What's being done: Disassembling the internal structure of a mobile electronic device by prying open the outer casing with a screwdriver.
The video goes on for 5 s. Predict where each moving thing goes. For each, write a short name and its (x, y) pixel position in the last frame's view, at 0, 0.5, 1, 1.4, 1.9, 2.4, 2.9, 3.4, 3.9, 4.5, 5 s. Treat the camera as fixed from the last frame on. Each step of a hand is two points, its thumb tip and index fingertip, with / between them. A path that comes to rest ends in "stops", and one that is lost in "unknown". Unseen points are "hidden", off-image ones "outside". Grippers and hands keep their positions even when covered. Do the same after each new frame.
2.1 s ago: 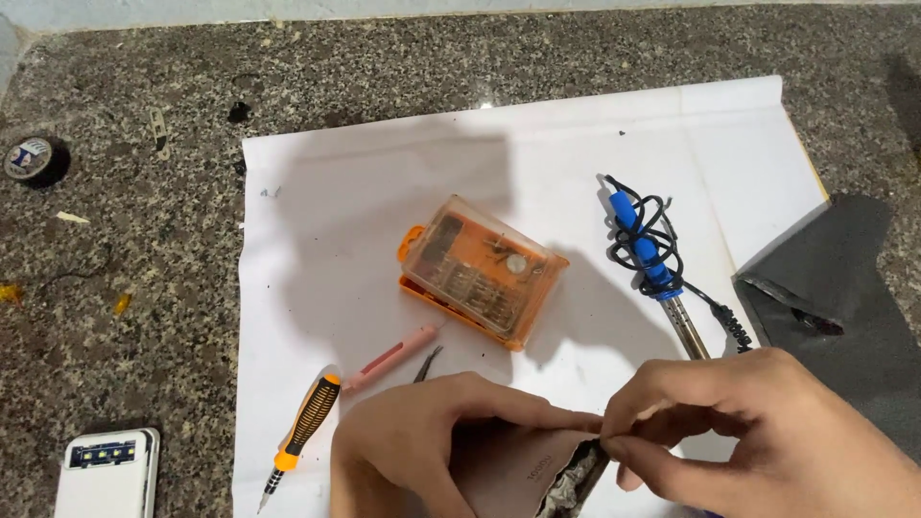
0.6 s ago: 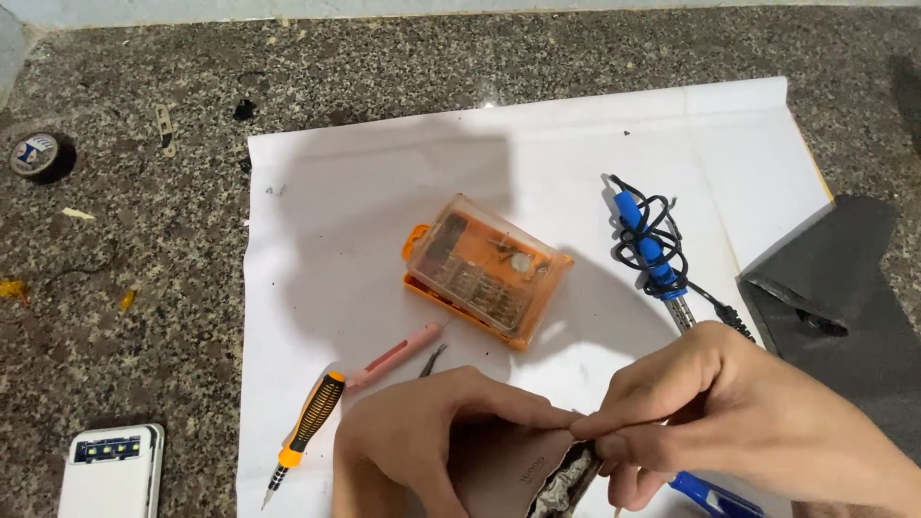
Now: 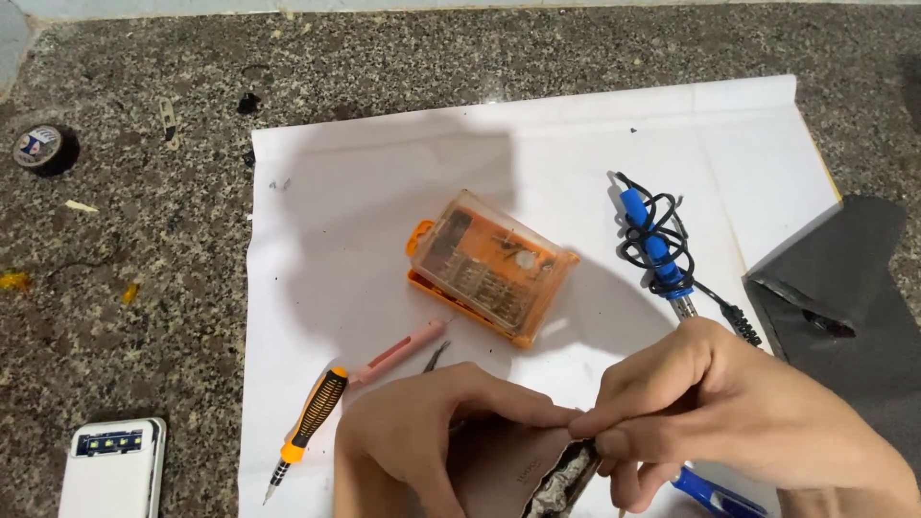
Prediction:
left hand: outside/(560, 417) outside/(555, 422) (556, 457)/(564, 419) outside/(565, 429) (537, 458)/(551, 422) outside/(569, 423) outside/(564, 423) outside/(567, 423) outside/(567, 413) outside/(572, 416) outside/(572, 425)
right hand: (593, 449)/(608, 488) (597, 441)/(597, 471) (595, 451)/(599, 479) (592, 451)/(606, 486) (593, 453)/(588, 477) (600, 430)/(605, 478) (587, 438)/(584, 463) (584, 442)/(586, 470) (583, 445)/(603, 479) stops

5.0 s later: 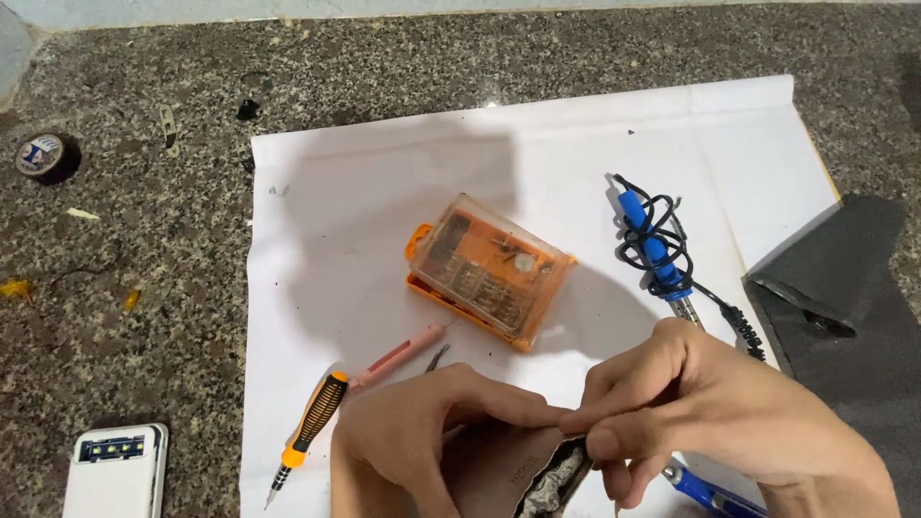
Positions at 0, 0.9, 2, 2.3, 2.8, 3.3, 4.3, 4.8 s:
blue-handled screwdriver: (695, 488) (695, 488) (695, 488) (695, 488) (695, 488) (695, 488) (695, 488) (812, 503)
left hand: outside/(571, 425) outside/(556, 418) outside/(577, 419) outside/(570, 422) outside/(574, 421) outside/(560, 415) outside/(586, 429) (552, 501)/(594, 433)
right hand: (581, 450)/(600, 481) (582, 455)/(590, 477) (577, 444)/(578, 465) (577, 449)/(556, 449) (579, 445)/(548, 440) (589, 426)/(551, 437) unknown

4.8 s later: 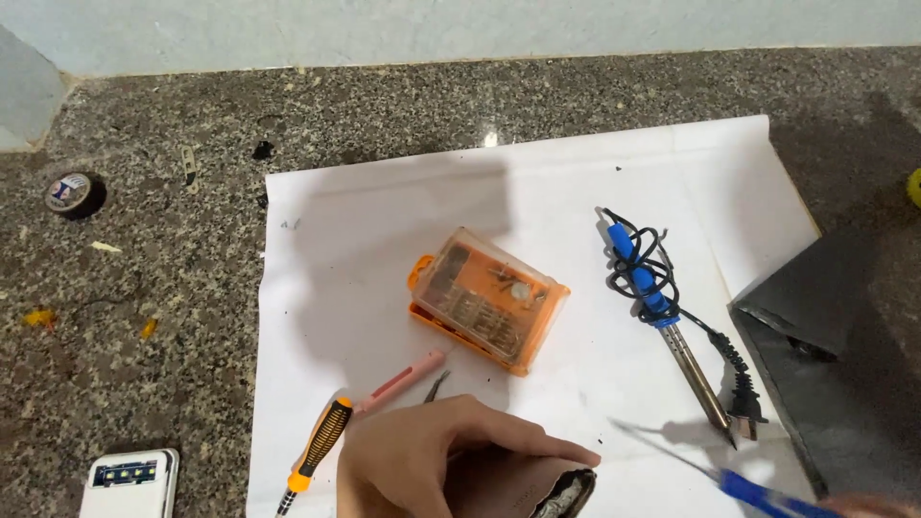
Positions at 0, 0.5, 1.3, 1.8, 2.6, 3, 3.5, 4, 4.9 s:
rose-gold power bank casing: (521, 489) (528, 503) (510, 488) (511, 490) (508, 490) (509, 488) (510, 487) (510, 488) (504, 476)
blue-handled screwdriver: (785, 507) outside (828, 439) (820, 435) (807, 442) (805, 438) (805, 437) (798, 438) (680, 416)
left hand: (548, 506)/(589, 447) outside/(581, 459) outside/(551, 446) outside/(552, 449) outside/(551, 449) outside/(551, 448) outside/(551, 447) outside/(551, 446) outside/(545, 437)

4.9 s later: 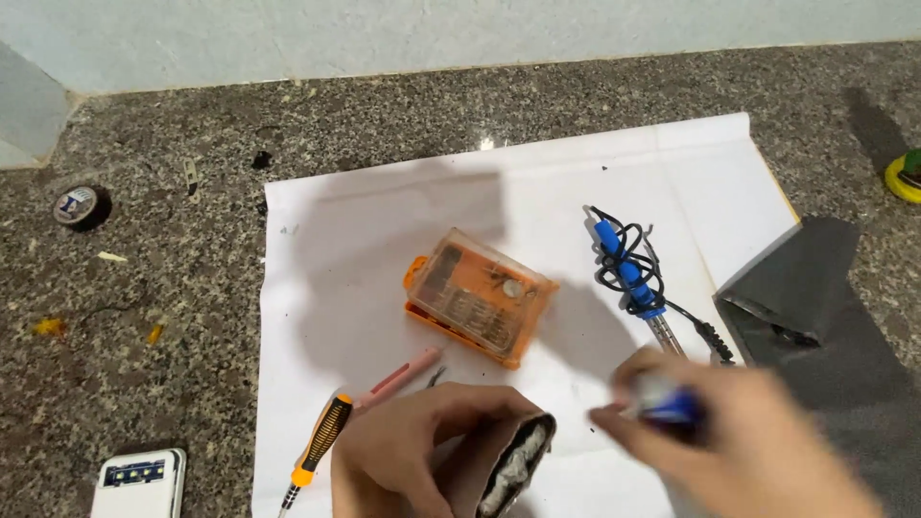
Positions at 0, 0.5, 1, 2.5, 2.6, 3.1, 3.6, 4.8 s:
blue-handled screwdriver: (666, 404) (586, 428) (669, 433) (583, 419) stops
left hand: outside/(537, 428) outside/(537, 424) outside/(543, 423) outside/(528, 413) outside/(528, 401) (492, 446)/(531, 427) outside/(540, 419) (476, 513)/(545, 401)
right hand: (612, 428)/(621, 409) (574, 449)/(577, 405) (570, 437)/(566, 435) (523, 373)/(536, 395) (519, 374)/(533, 395) (543, 374)/(556, 394) (562, 385)/(577, 406) (564, 393)/(577, 403)

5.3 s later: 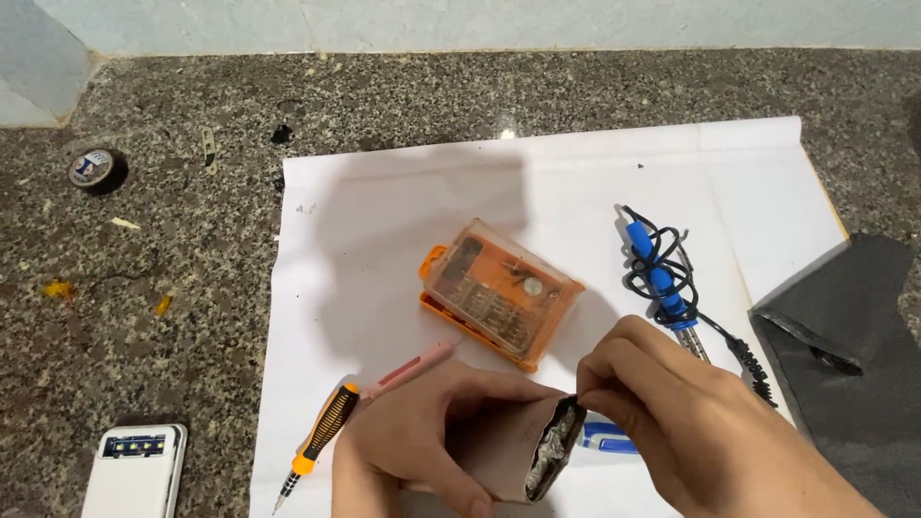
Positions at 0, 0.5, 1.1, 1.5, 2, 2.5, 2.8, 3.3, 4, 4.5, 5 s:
left hand: outside/(563, 403) (485, 514)/(552, 400) (476, 510)/(553, 398) (474, 517)/(538, 392) (481, 516)/(548, 400) (481, 517)/(536, 393) (486, 516)/(538, 394) outside/(541, 396) (475, 516)/(539, 384) (482, 514)/(547, 381) outside/(546, 388)
right hand: (590, 391)/(600, 406) (593, 394)/(595, 400) (580, 390)/(577, 389) (577, 396)/(552, 404) (572, 396)/(551, 415) (571, 393)/(537, 405) (570, 389)/(534, 406) (566, 394)/(534, 414) (571, 390)/(532, 399) (561, 390)/(535, 405) (561, 396)/(532, 408)

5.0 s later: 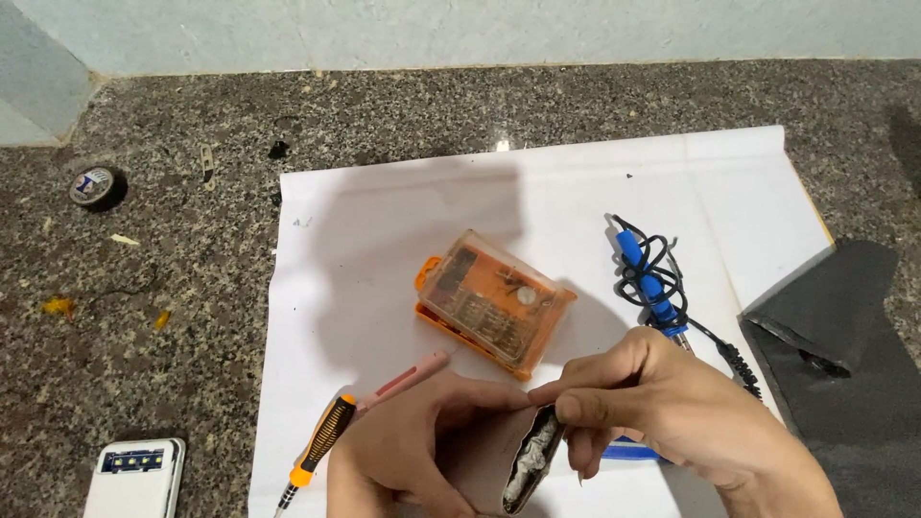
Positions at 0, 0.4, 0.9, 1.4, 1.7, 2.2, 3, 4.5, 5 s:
left hand: outside/(540, 397) outside/(535, 398) outside/(536, 400) outside/(542, 406) outside/(540, 409) outside/(528, 410) (477, 503)/(525, 406) outside/(512, 407) outside/(527, 412)
right hand: (553, 405)/(525, 418) (555, 404)/(524, 412) (555, 408)/(524, 414) (550, 409)/(527, 423) (550, 414)/(527, 418) (549, 420)/(525, 420) (549, 417)/(524, 421) (550, 428)/(524, 432) (553, 433)/(522, 428)

